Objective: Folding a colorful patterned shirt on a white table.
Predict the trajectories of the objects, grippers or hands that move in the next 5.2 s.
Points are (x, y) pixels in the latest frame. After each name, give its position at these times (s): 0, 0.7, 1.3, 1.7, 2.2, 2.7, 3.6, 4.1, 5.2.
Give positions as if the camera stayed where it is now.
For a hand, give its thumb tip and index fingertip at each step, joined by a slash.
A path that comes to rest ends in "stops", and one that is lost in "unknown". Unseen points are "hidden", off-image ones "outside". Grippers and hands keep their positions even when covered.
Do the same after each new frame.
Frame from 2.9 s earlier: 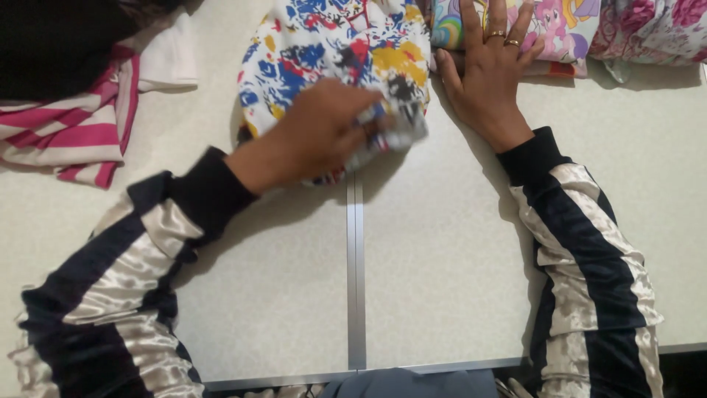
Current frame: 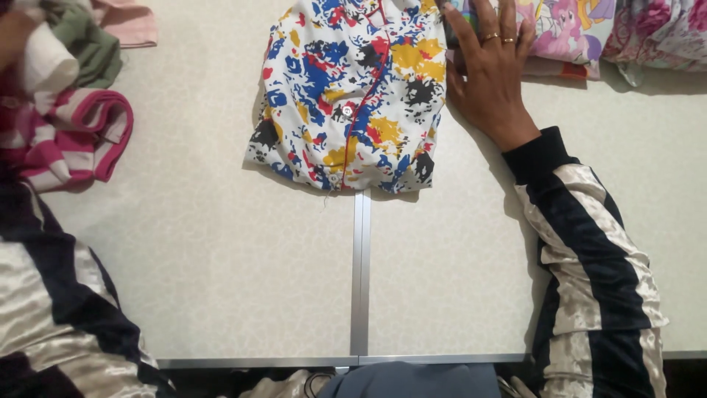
pile of mixed unfolded clothes: (61, 97) (95, 67) stops
left hand: outside/(40, 6) (376, 98)/(382, 45) (369, 95)/(376, 48) (369, 96)/(375, 50) (369, 97)/(377, 51) (368, 97)/(376, 51) (367, 98)/(375, 54) (366, 98)/(374, 52) (367, 103)/(373, 59)
right hand: (454, 51)/(447, 6) (414, 94)/(405, 53) (415, 92)/(406, 49) (415, 90)/(406, 51) (413, 89)/(407, 48) (420, 91)/(409, 47) (417, 91)/(407, 48) (415, 92)/(406, 48) (419, 95)/(409, 60)

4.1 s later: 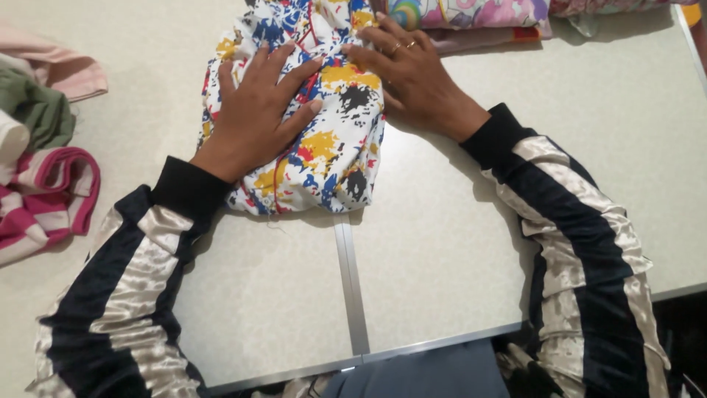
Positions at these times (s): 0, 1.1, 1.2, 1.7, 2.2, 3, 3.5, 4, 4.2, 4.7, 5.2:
colorful paint-splatter shirt: (296, 111) (296, 118) (294, 122) (298, 114) (292, 132) (298, 177) (292, 180) (326, 185) (326, 189) (331, 182) (347, 169)
left hand: (316, 109)/(314, 63) (316, 115)/(313, 70) (317, 115)/(314, 67) (281, 72)/(289, 61) (163, 225)/(168, 209) (287, 179)/(316, 120) (74, 172)/(59, 154) (94, 298)/(120, 245) (81, 191)/(78, 164) (291, 155)/(284, 93) (288, 146)/(279, 107)
right hand: (367, 92)/(346, 52) (369, 95)/(350, 64) (371, 92)/(351, 63) (366, 110)/(378, 107) (433, 147)/(461, 155) (361, 205)/(337, 197) (410, 126)/(419, 114) (529, 110)/(536, 83) (525, 73)/(512, 56) (535, 109)/(532, 114) (559, 99)/(547, 67)

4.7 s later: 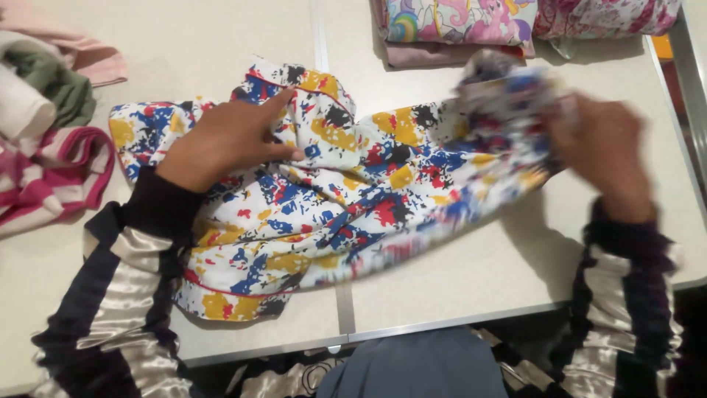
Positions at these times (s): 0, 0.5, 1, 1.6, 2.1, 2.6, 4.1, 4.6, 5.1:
colorful paint-splatter shirt: (337, 182) (354, 170) (320, 131) (316, 135) (330, 209) (332, 208) (342, 210) (345, 192) (348, 170)
left hand: (299, 153)/(294, 88) (296, 143)/(289, 102) (180, 58)/(165, 41) (256, 227)/(252, 201) (181, 311)/(189, 274) (171, 55)/(129, 36) (195, 57)/(154, 53) unknown
right hand: (551, 120)/(548, 125) (577, 112)/(568, 79) (533, 154)/(537, 142) (539, 176)/(528, 157) (538, 210)/(527, 198) (547, 170)/(545, 145) (615, 139)/(615, 126) unknown

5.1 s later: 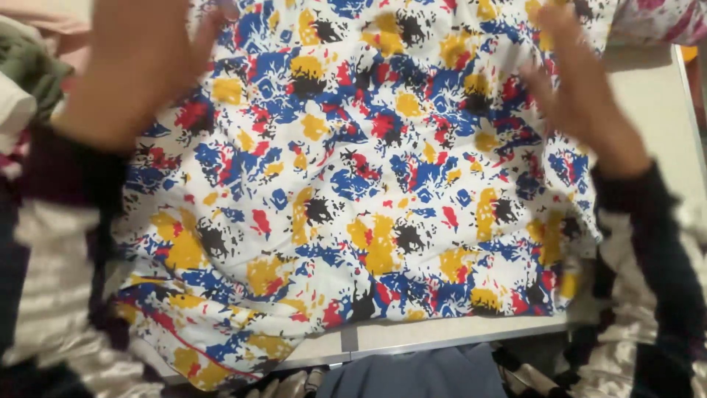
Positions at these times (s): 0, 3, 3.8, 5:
colorful paint-splatter shirt: (348, 171) (330, 166) (348, 151) (345, 148)
left hand: (228, 20)/(223, 16) (233, 72)/(213, 25) (267, 89)/(249, 36) (351, 171)/(344, 111)
right hand: (522, 84)/(526, 34) (471, 24)/outside (563, 135)/(593, 102) (439, 68)/(447, 16)

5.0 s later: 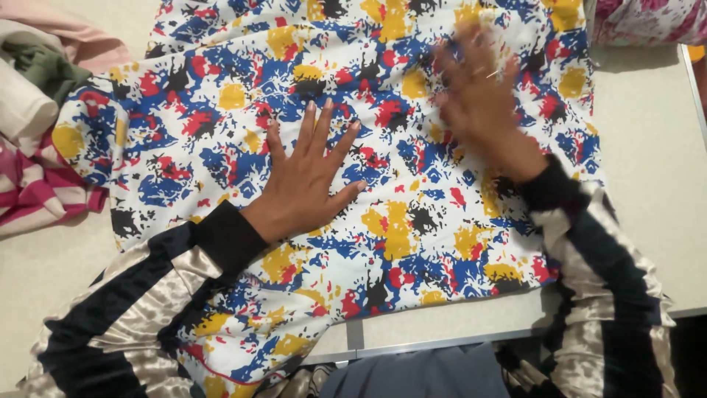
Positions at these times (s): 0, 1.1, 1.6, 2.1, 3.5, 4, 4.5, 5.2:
left hand: (360, 183)/(353, 125) (264, 86)/(238, 44) (343, 159)/(350, 116) stops
right hand: (444, 83)/(450, 34) (376, 184)/(354, 142) (383, 161)/(378, 113) (377, 177)/(361, 132) (436, 156)/(423, 120) (513, 110)/(529, 68) (457, 159)/(442, 122) (443, 203)/(412, 165)

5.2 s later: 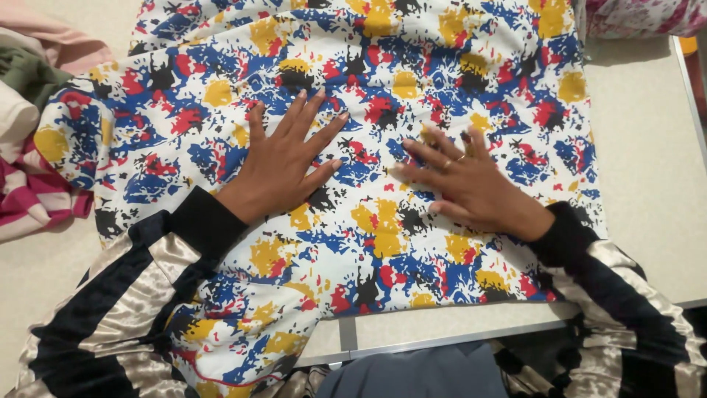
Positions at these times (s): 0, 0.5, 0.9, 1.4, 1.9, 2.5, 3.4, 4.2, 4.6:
right hand: (433, 201)/(402, 163) (485, 129)/(479, 90) (493, 119)/(498, 73) (467, 143)/(459, 100) (467, 146)/(458, 100) (497, 122)/(492, 84) (436, 184)/(416, 144) (481, 134)/(473, 97) (589, 221)/(585, 181)

